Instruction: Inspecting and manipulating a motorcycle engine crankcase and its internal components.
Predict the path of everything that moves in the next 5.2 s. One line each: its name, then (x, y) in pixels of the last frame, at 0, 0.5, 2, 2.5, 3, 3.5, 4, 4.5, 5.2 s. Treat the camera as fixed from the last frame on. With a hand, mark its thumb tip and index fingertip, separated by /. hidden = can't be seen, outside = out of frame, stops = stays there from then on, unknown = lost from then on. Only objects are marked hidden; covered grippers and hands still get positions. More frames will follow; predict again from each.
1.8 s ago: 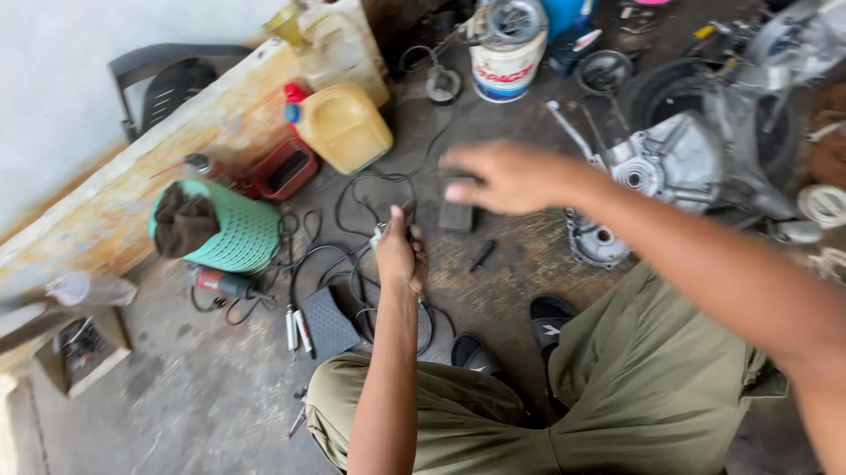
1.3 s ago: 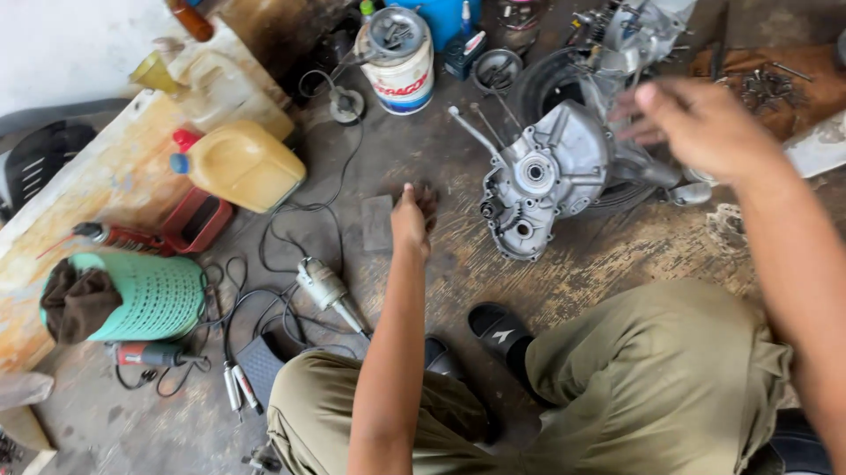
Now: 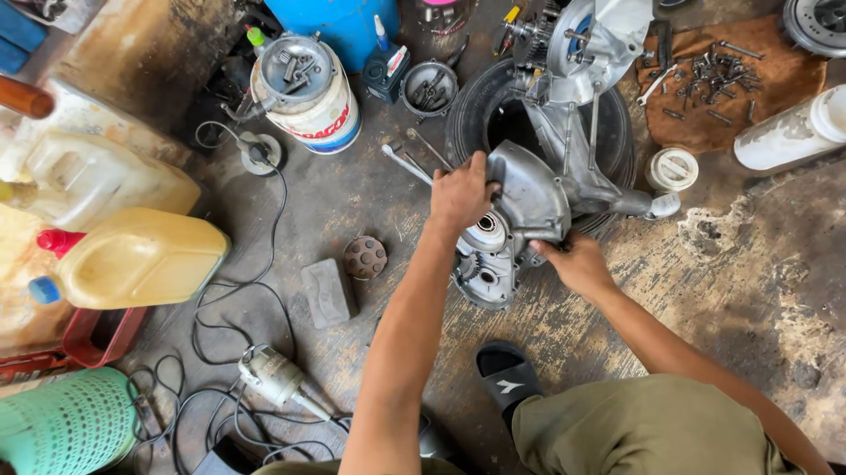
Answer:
silver engine crankcase half: (508, 222) (480, 244) (414, 390) (411, 402) (409, 401) (405, 407) (402, 411) stops
left hand: (494, 188)/(478, 171) (432, 213)/(400, 205) (250, 299)/(251, 302) (277, 307)/(258, 294) (269, 313)/(243, 299) (273, 317)/(248, 304) (272, 320)/(249, 309) stops
right hand: (527, 247)/(547, 251) (529, 247)/(556, 221) (439, 273)/(464, 232) (464, 372)/(406, 334) (510, 403)/(481, 405) (489, 434)/(462, 424) (485, 454)/(451, 429) (480, 468)/(474, 461) (489, 431)/(467, 421)

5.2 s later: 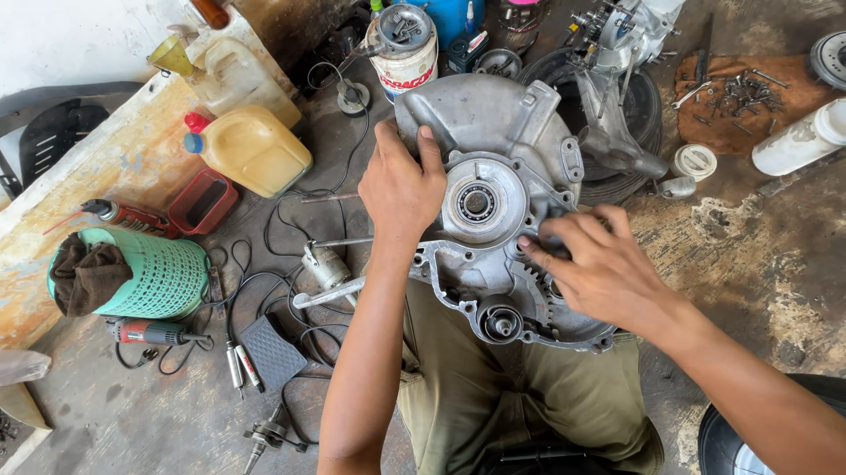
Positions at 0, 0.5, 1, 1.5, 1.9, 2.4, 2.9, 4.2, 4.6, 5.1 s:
left hand: (424, 132)/(401, 130) (417, 135)/(396, 131) (418, 135)/(397, 131) (418, 135)/(396, 129) (418, 134)/(396, 130) (427, 160)/(400, 151) (431, 153)/(404, 145) (431, 135)/(401, 130) stops
right hand: (551, 259)/(533, 255) (546, 266)/(523, 256) (547, 265)/(520, 251) (548, 261)/(524, 246) (560, 253)/(534, 240) (569, 274)/(553, 275) (564, 283)/(550, 284) (612, 234)/(596, 209) (605, 306)/(581, 302) (601, 362)/(585, 335)

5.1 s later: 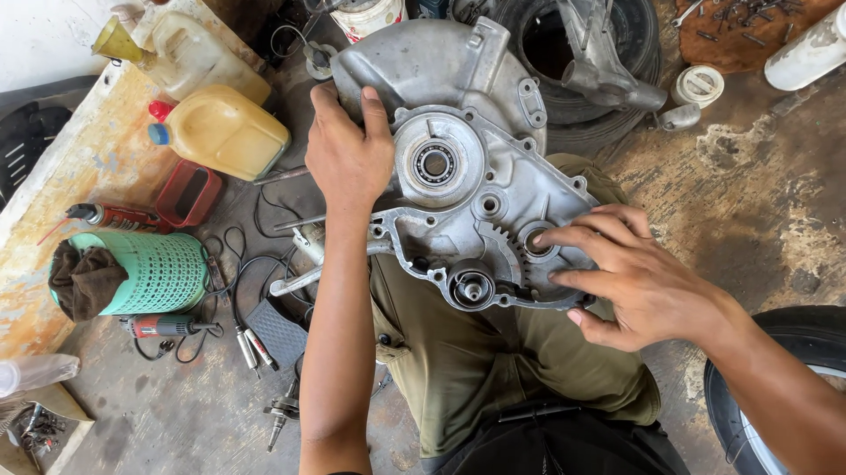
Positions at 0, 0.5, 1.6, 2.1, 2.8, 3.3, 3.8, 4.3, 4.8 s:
left hand: (368, 95)/(340, 93) (370, 91)/(344, 92) (372, 96)/(339, 92) (367, 94)/(340, 90) (398, 216)/(366, 192) (409, 219)/(381, 196) (408, 220)/(380, 199) (411, 223)/(380, 202) (416, 213)/(380, 207)
right hand: (579, 314)/(562, 288) (554, 265)/(559, 264) (648, 96)/(656, 137) (552, 165)/(556, 107) (554, 203)/(535, 149) (542, 284)/(546, 246) (534, 271)/(546, 255) (532, 269)/(540, 259) (528, 264)/(538, 262)

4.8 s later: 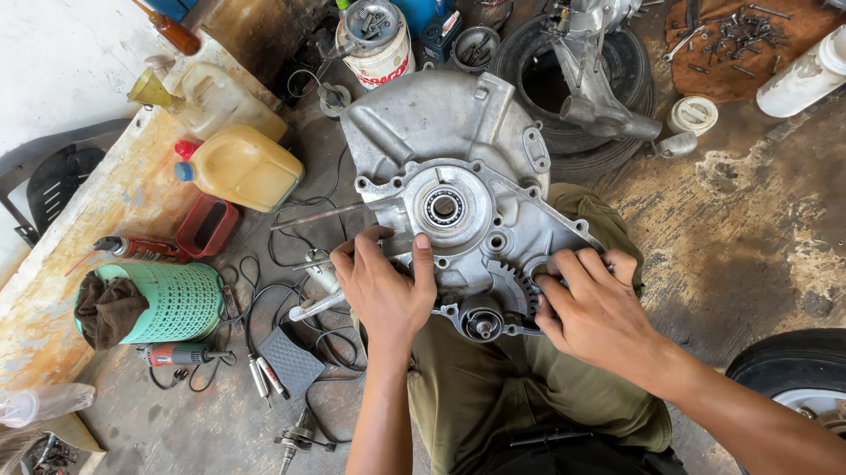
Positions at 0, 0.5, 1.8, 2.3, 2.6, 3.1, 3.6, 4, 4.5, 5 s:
right hand: (535, 289)/(545, 287) (539, 290)/(547, 288) (546, 314)/(544, 279) (546, 312)/(546, 282) (548, 313)/(541, 279) (536, 258)/(567, 252) (548, 253)/(561, 246) (546, 254)/(553, 246) (544, 256)/(555, 241) (540, 293)/(556, 282)

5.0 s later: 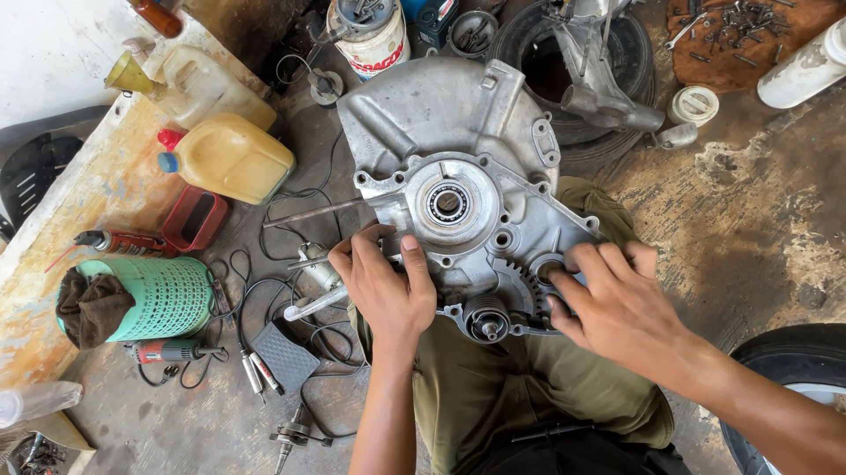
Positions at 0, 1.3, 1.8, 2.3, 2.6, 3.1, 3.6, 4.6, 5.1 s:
right hand: (543, 290)/(559, 278) (556, 227)/(543, 202) (623, 192)/(643, 187) (555, 200)/(553, 189) (579, 197)/(565, 197) (596, 236)/(583, 220) (590, 245)/(576, 220) (609, 272)/(596, 224) (592, 236)/(578, 212)

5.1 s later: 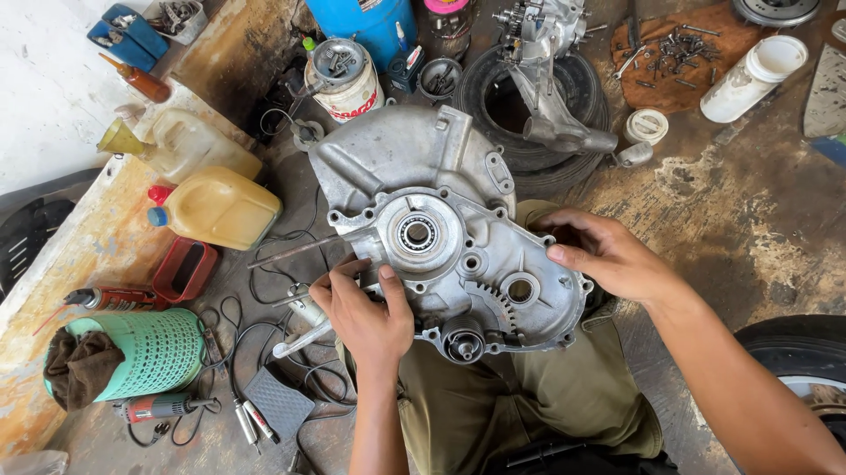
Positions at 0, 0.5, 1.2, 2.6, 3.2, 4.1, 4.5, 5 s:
silver engine crankcase half: (444, 244) (444, 244) (445, 248) (444, 243) (446, 238) (466, 220) (463, 214) (459, 214)
left hand: (389, 269)/(370, 267) (390, 270)/(371, 268) (388, 270)/(370, 270) (377, 295)/(364, 266) (395, 317)/(375, 294) (390, 282)/(367, 289) (388, 279)/(367, 290) (387, 286)/(375, 292)
right hand: (555, 252)/(541, 232) (546, 246)/(536, 238) (550, 247)/(539, 235) (521, 240)/(520, 217) (529, 234)/(535, 212) (548, 226)/(551, 205) (545, 218)/(549, 200) (540, 217)/(544, 199)

